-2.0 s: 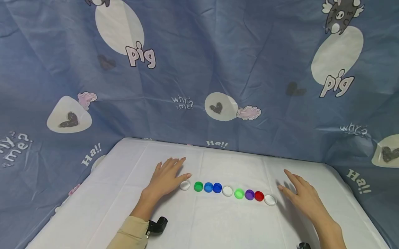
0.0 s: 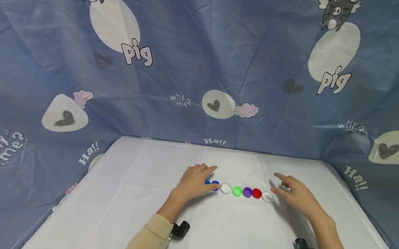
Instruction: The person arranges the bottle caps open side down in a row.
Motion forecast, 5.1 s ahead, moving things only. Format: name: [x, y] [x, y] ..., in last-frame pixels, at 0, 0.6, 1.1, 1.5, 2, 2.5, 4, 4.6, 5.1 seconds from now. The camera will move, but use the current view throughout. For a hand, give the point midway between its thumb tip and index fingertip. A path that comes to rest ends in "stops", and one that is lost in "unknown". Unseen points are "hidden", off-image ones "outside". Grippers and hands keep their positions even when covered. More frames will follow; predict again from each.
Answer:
left hand: [214, 176] [223, 181] [229, 182] [237, 185] [245, 188] [253, 190] [261, 195] [260, 197] [264, 190]
right hand: [268, 182] [267, 185] [267, 187] [267, 188] [267, 190] [268, 192] [266, 196] [266, 195] [266, 190]

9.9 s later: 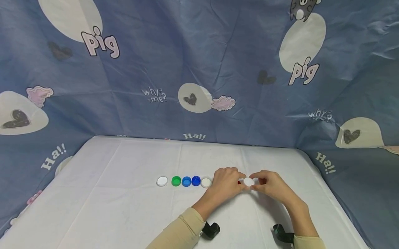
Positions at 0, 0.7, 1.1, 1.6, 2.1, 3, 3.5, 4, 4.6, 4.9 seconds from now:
red bottle cap: [239, 185] [239, 185] [239, 185] [239, 185] [237, 184] [237, 181] [238, 180] stops
left hand: [243, 183] [241, 188] [241, 188] [236, 186] [232, 186] [232, 182] stops
right hand: [246, 183] [244, 187] [244, 187] [242, 184] [237, 185] [235, 183] [234, 182] [235, 182] stops

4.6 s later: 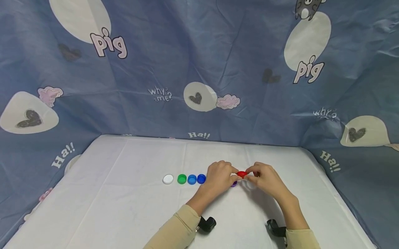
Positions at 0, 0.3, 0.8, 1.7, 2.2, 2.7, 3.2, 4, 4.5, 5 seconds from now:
red bottle cap: [242, 174] [242, 176] [243, 176] [242, 176] [242, 178] [242, 181] stops
left hand: [236, 175] [236, 177] [238, 175] [238, 177] [238, 179] [237, 182] [238, 183] [236, 184] [230, 181] [225, 182]
right hand: [240, 177] [241, 177] [243, 177] [240, 178] [242, 179] [241, 183] [241, 185] [241, 184] [236, 182] [229, 183]

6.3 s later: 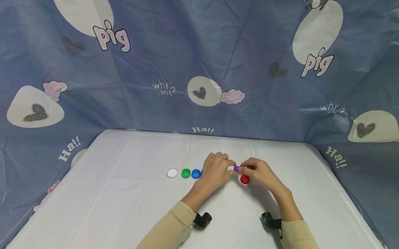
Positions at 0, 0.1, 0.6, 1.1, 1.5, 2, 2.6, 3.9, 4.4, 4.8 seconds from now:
left hand: [231, 168] [231, 169] [230, 168] [231, 168] [231, 168] [232, 167] [232, 168] [232, 171] [232, 174] [232, 177]
right hand: [235, 170] [235, 169] [234, 170] [234, 171] [236, 170] [236, 170] [234, 169] [235, 173] [235, 176] [234, 178]

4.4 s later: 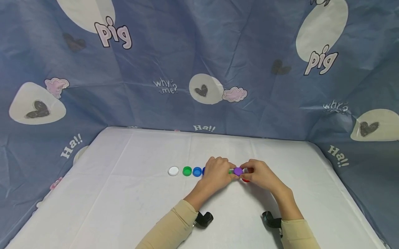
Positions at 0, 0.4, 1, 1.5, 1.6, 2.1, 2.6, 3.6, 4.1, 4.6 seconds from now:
light green bottle cap: [231, 172] [231, 172] [231, 172] [231, 172] [231, 172] [224, 175] [223, 175] [225, 171] stops
left hand: [234, 172] [233, 175] [232, 177] [228, 173] [227, 174] [222, 174] [221, 176] [222, 171] [223, 167] [222, 167]
right hand: [236, 174] [235, 176] [234, 177] [232, 174] [230, 174] [225, 175] [224, 177] [224, 172] stops

